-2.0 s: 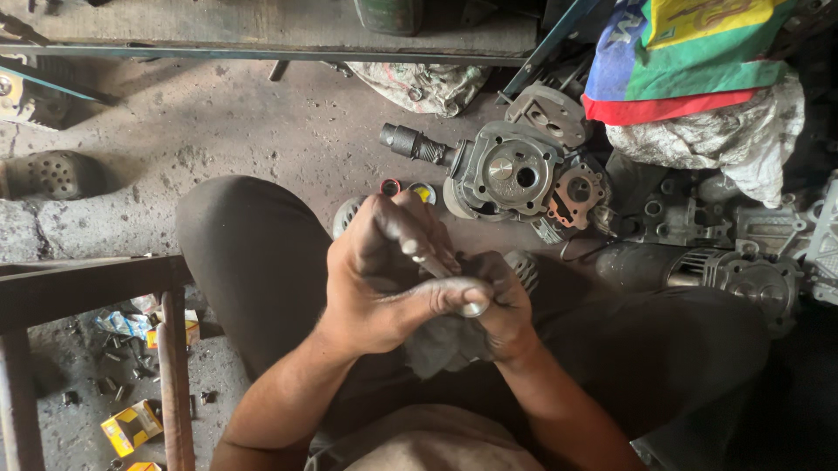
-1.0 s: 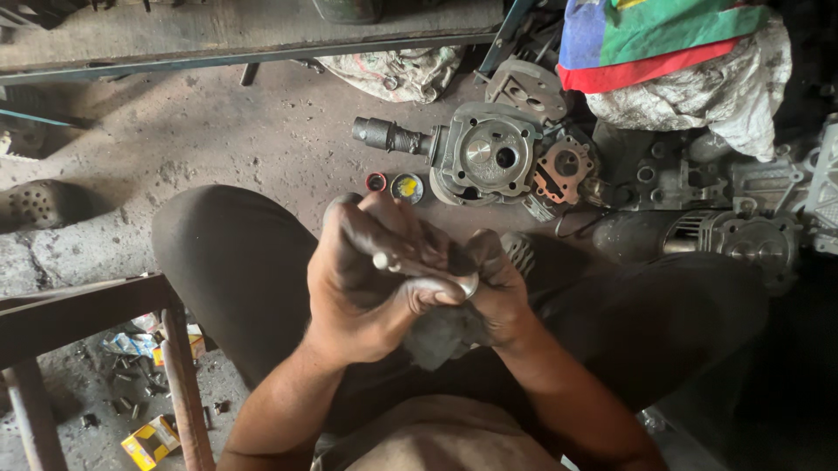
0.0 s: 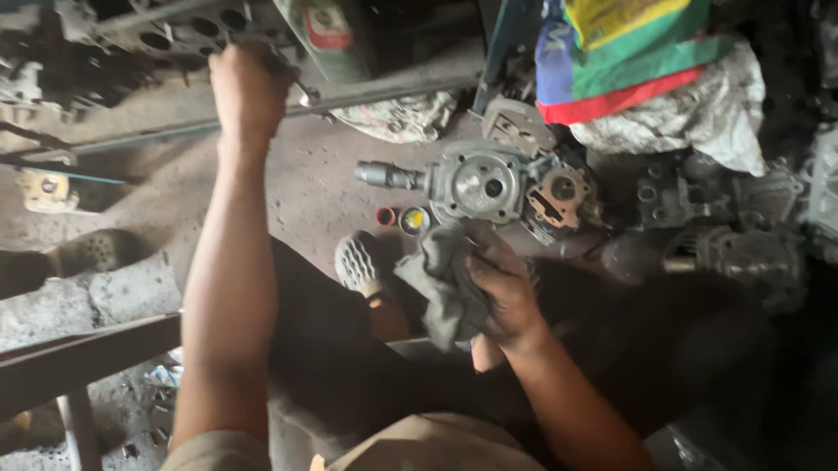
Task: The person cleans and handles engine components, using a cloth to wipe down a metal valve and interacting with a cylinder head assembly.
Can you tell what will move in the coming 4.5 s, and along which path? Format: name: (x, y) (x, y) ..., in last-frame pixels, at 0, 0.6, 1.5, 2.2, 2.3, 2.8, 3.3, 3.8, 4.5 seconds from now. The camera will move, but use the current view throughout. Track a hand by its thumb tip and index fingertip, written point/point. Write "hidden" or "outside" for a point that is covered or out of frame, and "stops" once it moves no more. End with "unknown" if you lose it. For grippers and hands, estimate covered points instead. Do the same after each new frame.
dark grey cloth rag: (443, 281) (468, 262) (465, 275) (478, 295) (481, 299) (567, 263) (498, 198) (515, 203) (513, 210)
left hand: (291, 76)/(279, 69) (282, 75)/(273, 66) (580, 337)/(584, 301) (537, 274)/(541, 209) (509, 244)/(497, 198) (490, 206)/(471, 158) (478, 231)/(463, 139) (482, 230)/(463, 140) (475, 212)/(464, 140)
right hand: (469, 262)/(452, 227) (501, 241)/(490, 206) (496, 253)/(483, 227) (509, 242)/(505, 206) (499, 249)/(502, 211) (603, 253)/(592, 243) (519, 201)/(522, 202) (511, 197)/(513, 206) (503, 184)/(500, 187)

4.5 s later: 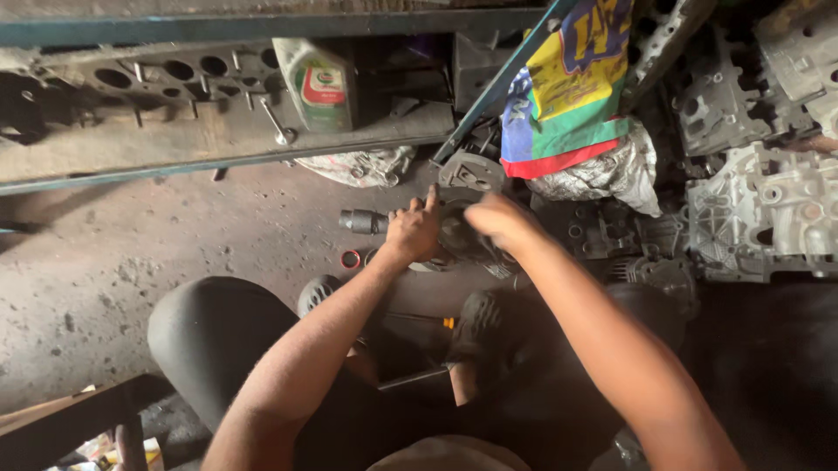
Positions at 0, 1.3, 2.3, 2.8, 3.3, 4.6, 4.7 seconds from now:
dark grey cloth rag: (479, 241) (449, 212) (445, 290) (496, 266) (477, 264) (459, 266) (501, 276)
left hand: (441, 244)/(429, 181) (443, 257)/(418, 179) (462, 246)/(457, 242) (455, 236)/(453, 219) (495, 259)/(481, 231) (435, 199)/(410, 187) (448, 233)/(421, 199)
right hand: (471, 219)/(466, 221) (463, 207)/(455, 200) (447, 311)/(446, 262) (532, 269)/(513, 251) (483, 287)/(481, 251) (490, 278)/(478, 269) (540, 262)/(513, 253)

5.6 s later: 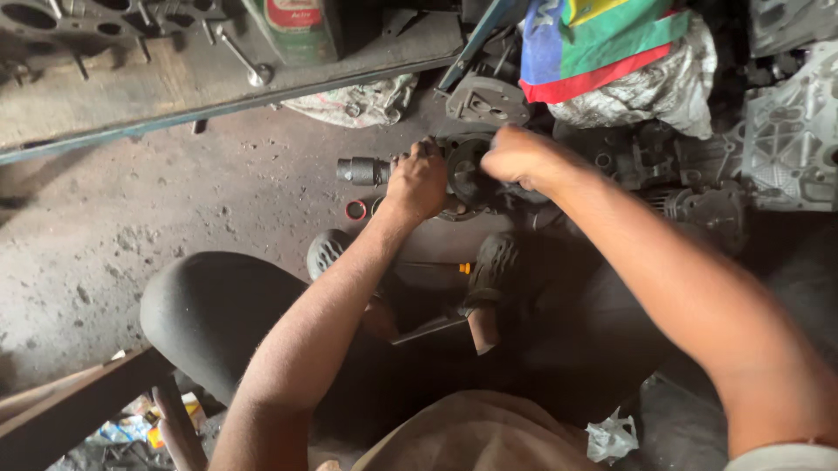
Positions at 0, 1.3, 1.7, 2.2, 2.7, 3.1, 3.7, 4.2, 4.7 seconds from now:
dark grey cloth rag: (504, 183) (472, 191) (501, 186) (497, 193) (484, 198) (520, 189) (526, 183) (511, 179) (492, 270)
left hand: (460, 203)/(424, 144) (466, 219)/(423, 150) (458, 197)/(436, 162) (465, 210)/(432, 156) (465, 215)/(432, 160) (461, 196)/(440, 163) (470, 214)/(435, 154) (465, 211)/(429, 144) (459, 208)/(436, 144)
right hand: (491, 168)/(491, 171) (510, 183)/(509, 181) (496, 192)/(501, 175) (518, 187)/(511, 179) (527, 183)/(515, 182) (515, 174)/(504, 173) (507, 174)/(504, 174) (497, 164)/(499, 162) (496, 265)/(493, 255)

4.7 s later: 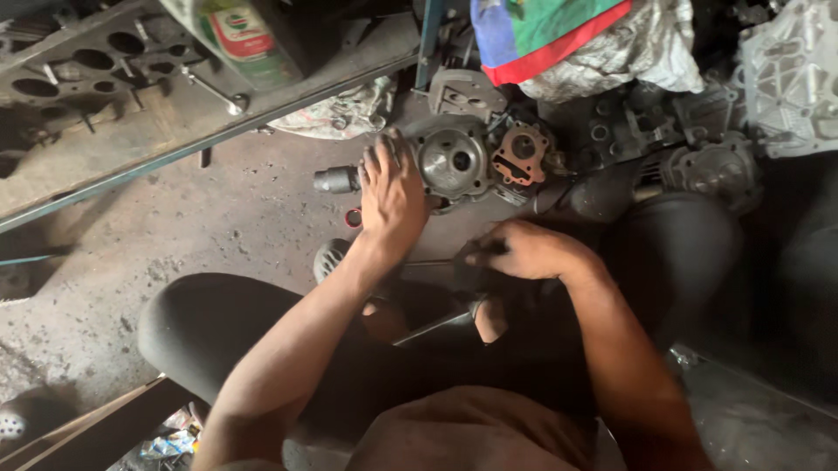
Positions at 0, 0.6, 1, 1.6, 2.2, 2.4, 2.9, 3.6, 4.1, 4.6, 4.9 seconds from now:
dark grey cloth rag: (477, 264) (487, 223) (434, 241) (516, 192) (513, 183) (527, 171) (523, 108) (517, 112) (506, 225) (527, 243) (495, 255)
left hand: (437, 204)/(403, 142) (461, 242)/(457, 216) (433, 221)/(424, 219) (455, 199)/(426, 180) (421, 183)/(401, 150) (421, 182)/(402, 153) (420, 182)/(403, 151) (422, 183)/(404, 155) (417, 191)/(403, 155) (500, 225)/(482, 217) (484, 237)/(480, 217)
right hand: (479, 259)/(477, 248) (502, 222)/(499, 192) (456, 246)/(442, 218) (500, 158)/(496, 156) (476, 159)/(481, 159) (498, 127)/(493, 144) (503, 169)/(503, 166) (501, 177)/(505, 176) (487, 180)/(474, 183) (523, 237)/(529, 216) (490, 265)/(490, 231)

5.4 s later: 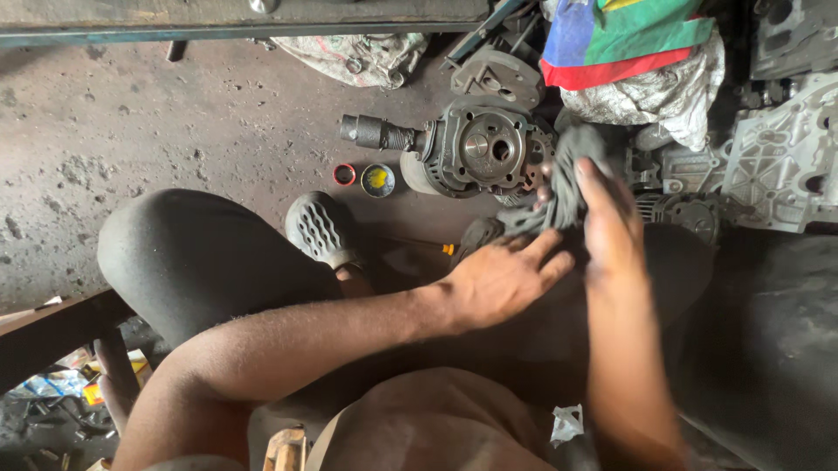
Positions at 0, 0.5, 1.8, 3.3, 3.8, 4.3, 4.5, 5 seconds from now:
metal engine valve: (259, 3) (259, 3) (259, 3) hidden outside (484, 148) (493, 153) (503, 170)
dark grey cloth rag: (560, 190) (553, 119) (562, 209) (425, 239) (464, 205) (487, 199) (525, 200) (524, 207)
left hand: (529, 277)/(558, 250) (461, 262)/(467, 184) (536, 252)/(587, 225) unknown
right hand: (582, 170)/(576, 148) (511, 161)/(522, 162) (589, 220)/(572, 192) (422, 244)/(438, 240) (476, 212)/(465, 185) (498, 215)/(523, 164) (525, 211)/(536, 157) (519, 228)/(515, 175)

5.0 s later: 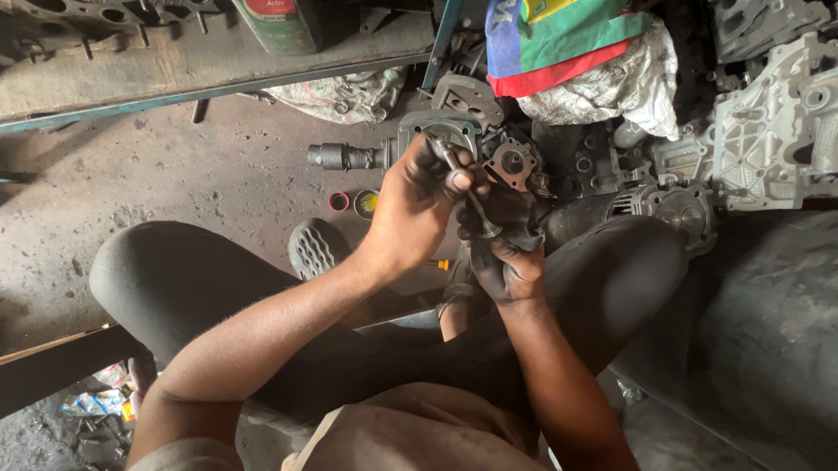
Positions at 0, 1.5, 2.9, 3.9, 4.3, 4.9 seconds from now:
metal engine valve: (466, 190) (251, 198) (303, 87) (300, 90) (302, 85) (307, 94)
dark grey cloth rag: (500, 222) (377, 226) outside outside outside outside
left hand: (471, 175)/(464, 163) (262, 187)/(270, 192) (325, 100)/(316, 100) (329, 109)/(319, 109) (333, 109)/(324, 109) (336, 110)/(327, 111)
right hand: (496, 242)/(490, 193) (367, 238)/(362, 217) outside outside outside outside

